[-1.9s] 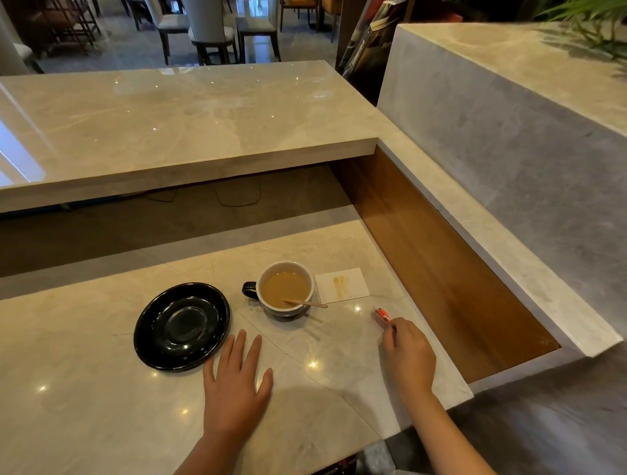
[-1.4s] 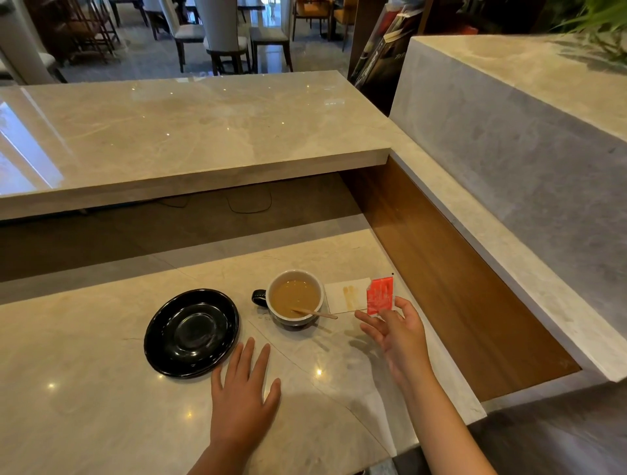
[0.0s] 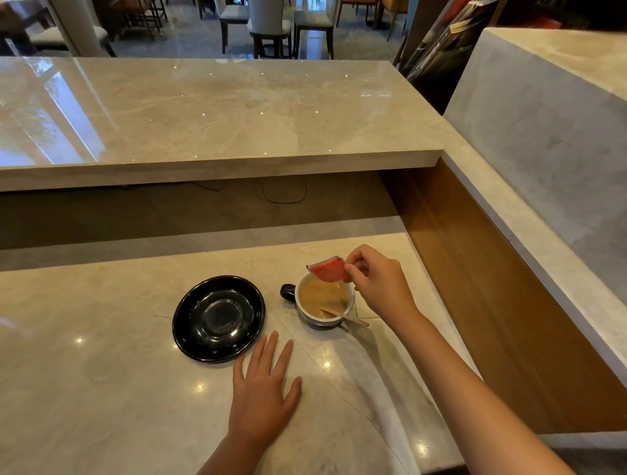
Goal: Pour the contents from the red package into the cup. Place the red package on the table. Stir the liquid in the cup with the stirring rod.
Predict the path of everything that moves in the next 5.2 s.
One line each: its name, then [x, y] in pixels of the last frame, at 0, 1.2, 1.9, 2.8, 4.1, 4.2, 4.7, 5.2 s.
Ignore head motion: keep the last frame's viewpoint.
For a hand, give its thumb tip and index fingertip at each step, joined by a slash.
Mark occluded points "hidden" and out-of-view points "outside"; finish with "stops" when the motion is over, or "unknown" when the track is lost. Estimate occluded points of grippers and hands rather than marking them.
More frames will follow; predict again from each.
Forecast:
small red packet: [329, 269] [407, 280] [454, 335] [440, 343] [435, 340] stops
wooden stirring rod: [344, 316] [344, 316] [344, 316] [344, 316] [355, 296] [353, 307] [334, 291] [352, 306]
right hand: [344, 264]/[347, 263] [390, 294]/[383, 286] [445, 349]/[444, 341] [421, 354]/[418, 340] [367, 296]/[357, 293] [367, 304]/[355, 301] [347, 291]/[337, 285] [370, 298]/[358, 298]

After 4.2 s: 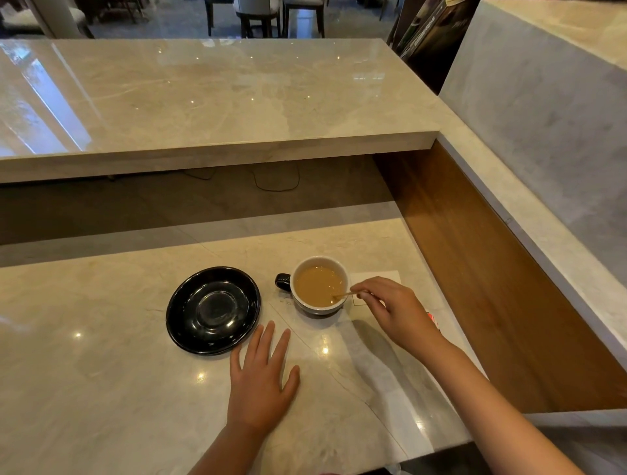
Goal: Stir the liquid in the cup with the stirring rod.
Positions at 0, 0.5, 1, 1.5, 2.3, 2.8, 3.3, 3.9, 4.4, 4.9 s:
wooden stirring rod: [349, 295] [329, 280] [348, 293] [331, 277] [335, 294] [341, 285] [333, 300] [340, 273] [339, 300] [378, 295]
right hand: [363, 292]/[351, 289] [343, 279]/[332, 273] [366, 285]/[354, 286] [348, 278]/[338, 272] [352, 289]/[340, 284] [360, 295]/[348, 286] [348, 292]/[336, 290] [354, 274]/[345, 270] [355, 293]/[343, 291] [408, 280]/[393, 282]

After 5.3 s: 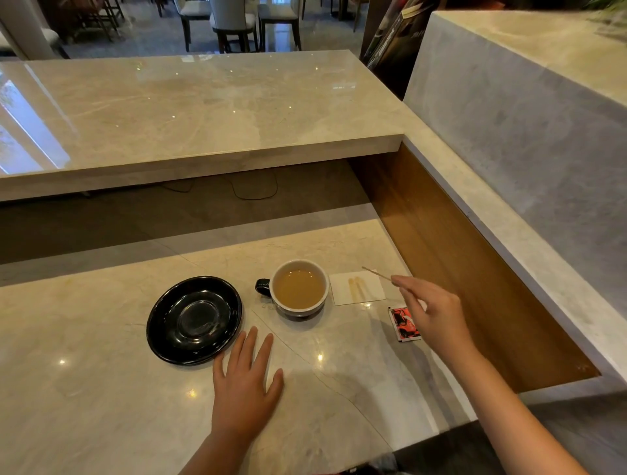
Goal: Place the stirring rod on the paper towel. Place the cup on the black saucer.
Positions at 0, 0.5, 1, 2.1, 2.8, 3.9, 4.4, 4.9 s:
wooden stirring rod: [380, 275] [359, 302] [354, 297] stops
black cup with white interior: [299, 288] [299, 288] [299, 288] [293, 289] [274, 284] [180, 311] [181, 311] [183, 306]
right hand: [400, 291]/[391, 279] [385, 354]/[373, 325] [377, 358]/[367, 330] [282, 319]/[279, 261] [262, 312]/[254, 259] [180, 341]/[161, 285] [191, 339]/[161, 285] [188, 326]/[177, 280]

